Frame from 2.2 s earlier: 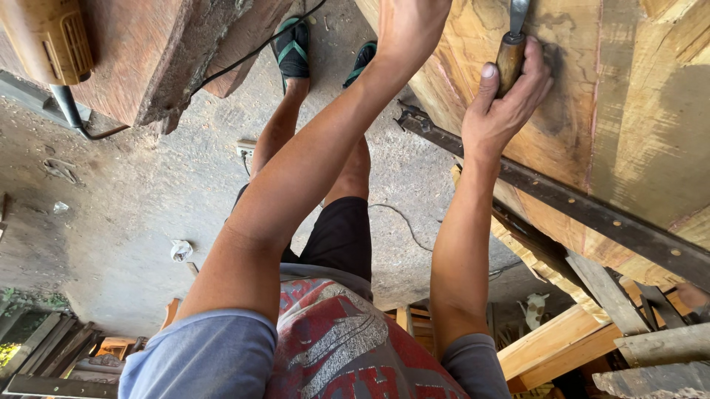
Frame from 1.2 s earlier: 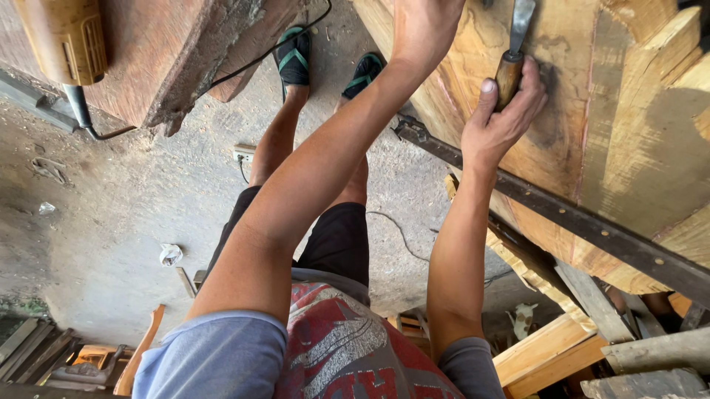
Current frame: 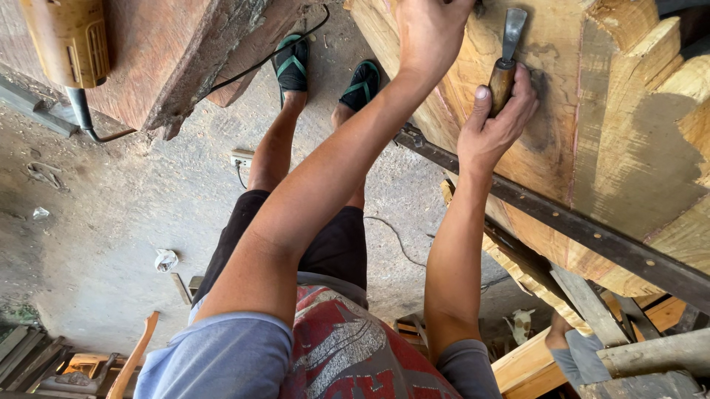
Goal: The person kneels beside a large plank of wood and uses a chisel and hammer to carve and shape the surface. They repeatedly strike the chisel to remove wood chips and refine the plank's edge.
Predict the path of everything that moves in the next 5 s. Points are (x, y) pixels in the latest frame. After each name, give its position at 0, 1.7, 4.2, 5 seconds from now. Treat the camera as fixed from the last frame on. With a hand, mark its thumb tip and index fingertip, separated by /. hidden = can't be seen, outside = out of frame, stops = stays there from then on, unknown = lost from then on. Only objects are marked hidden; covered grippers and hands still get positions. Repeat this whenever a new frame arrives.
wooden-handled chisel: (505, 65) (489, 101) (444, 176) (448, 222)
left hand: outside/(456, 1) (406, 37)/(406, 45) (416, 67)/(426, 51) (467, 78)/(488, 75)
right hand: (482, 88)/(517, 67) (476, 117)/(505, 94) (432, 194)/(448, 174) (436, 230)/(454, 220)

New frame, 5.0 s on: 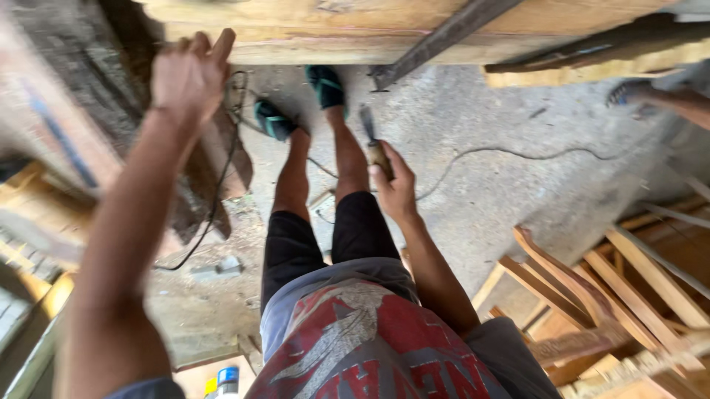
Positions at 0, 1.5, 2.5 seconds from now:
wooden-handled chisel: (375, 147) (331, 40) (332, 71)
left hand: (213, 54)/(227, 27) (334, 38)/(320, 19) (320, 60)/(327, 51)
right hand: (372, 166)/(381, 140) (340, 71)/(340, 38) (335, 86)/(340, 55)

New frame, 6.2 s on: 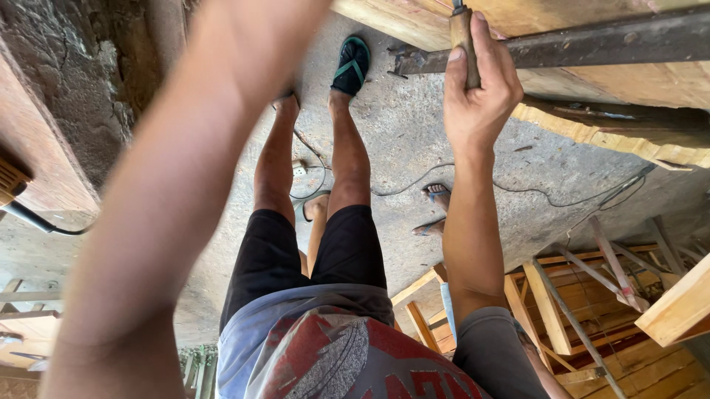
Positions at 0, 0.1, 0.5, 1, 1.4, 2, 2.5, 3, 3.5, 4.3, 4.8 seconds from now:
wooden-handled chisel: (460, 24) (464, 20) (476, 16) (485, 18) (489, 19) (473, 49) (465, 80) (472, 86) (471, 88) (467, 111) (475, 101)
right hand: (462, 53)/(478, 19) (468, 51)/(487, 13) (473, 40)/(493, 6) (574, 71)/(631, 15) (558, 72)/(527, 34) (522, 111)/(504, 67) (494, 167)/(488, 115) (489, 234)/(504, 211) (503, 212)/(503, 172) (499, 211)/(495, 164) (518, 243)/(522, 201)

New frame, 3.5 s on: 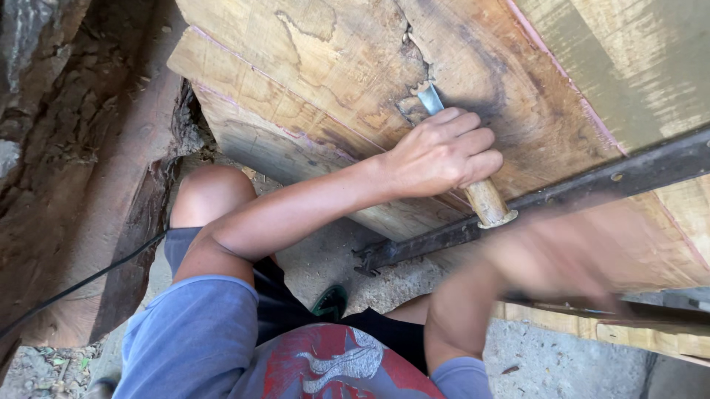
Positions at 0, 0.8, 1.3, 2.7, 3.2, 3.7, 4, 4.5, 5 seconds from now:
wooden-handled chisel: (463, 158) (468, 163) (473, 159) (453, 112) (391, 89) (408, 89) (426, 76) (452, 164) (358, 90)
left hand: (486, 167)/(465, 162) (501, 171)/(485, 167) (500, 152)/(483, 158) (503, 118)/(479, 115) (447, 87)/(424, 88) (423, 90)/(414, 72) (423, 78)/(424, 45) (463, 176)/(481, 165) (402, 88)/(393, 76)
right hand: (564, 266)/(535, 226) (557, 264)/(520, 221) (606, 331)/(574, 272) (661, 312)/(604, 260) (553, 290)/(523, 255) (515, 245)/(515, 230) (507, 245)/(505, 233) (523, 266)/(525, 238) (481, 236)/(490, 221)

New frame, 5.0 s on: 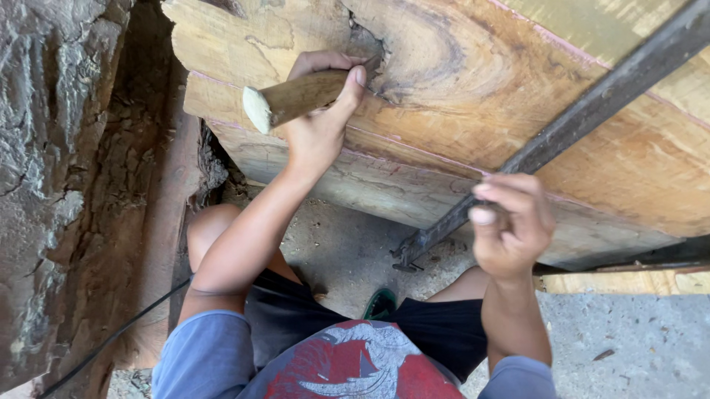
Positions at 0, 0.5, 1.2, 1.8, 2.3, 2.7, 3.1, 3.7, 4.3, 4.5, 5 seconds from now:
wooden-handled chisel: (319, 88) (318, 79) (325, 92) (280, 62) (309, 86) (314, 93) (321, 96) (338, 98) (421, 159) (428, 146) (431, 141)
left hand: (360, 75)/(349, 67) (355, 62)/(346, 62) (360, 65)/(351, 71) (321, 49)/(310, 43) (347, 73)/(335, 73) (355, 81)/(342, 78) (360, 81)/(348, 80) (371, 90)/(363, 84) (440, 164)/(436, 155) (444, 155)/(437, 151) (454, 147)/(440, 147)
right hand: (473, 203)/(484, 186) (333, 274)/(339, 249) (172, 325)/(193, 317) (152, 277)/(192, 258) (226, 306)/(234, 305) (226, 306)/(244, 301) (183, 340)/(206, 329) (183, 114)/(180, 104) (447, 191)/(448, 166) (463, 186)/(462, 164) (517, 265)/(533, 189)

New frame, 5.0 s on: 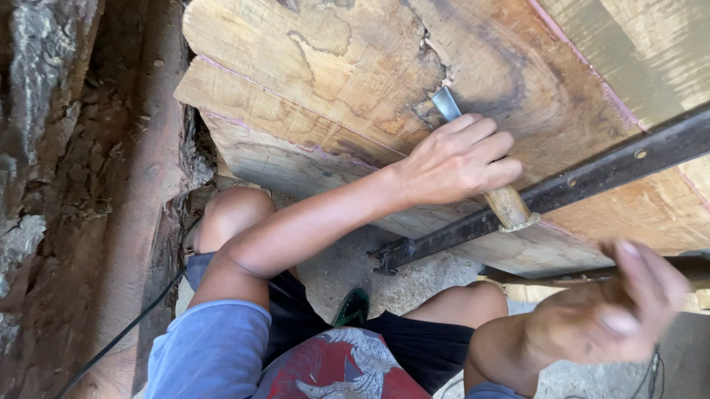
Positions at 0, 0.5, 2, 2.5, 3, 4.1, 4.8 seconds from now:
wooden-handled chisel: (483, 162) (487, 168) (494, 170) (498, 170) (374, 119) (403, 78) (397, 67)
left hand: (506, 171)/(494, 169) (519, 178)/(503, 175) (520, 178)/(517, 177) (529, 175)/(521, 177) (445, 126)/(431, 119) (430, 96)/(417, 76) (419, 108)/(406, 54)
right hand: (617, 309)/(619, 231) (670, 363)/(674, 291) (630, 348)/(603, 286) outside/(702, 360) (623, 308)/(598, 250) outside unknown

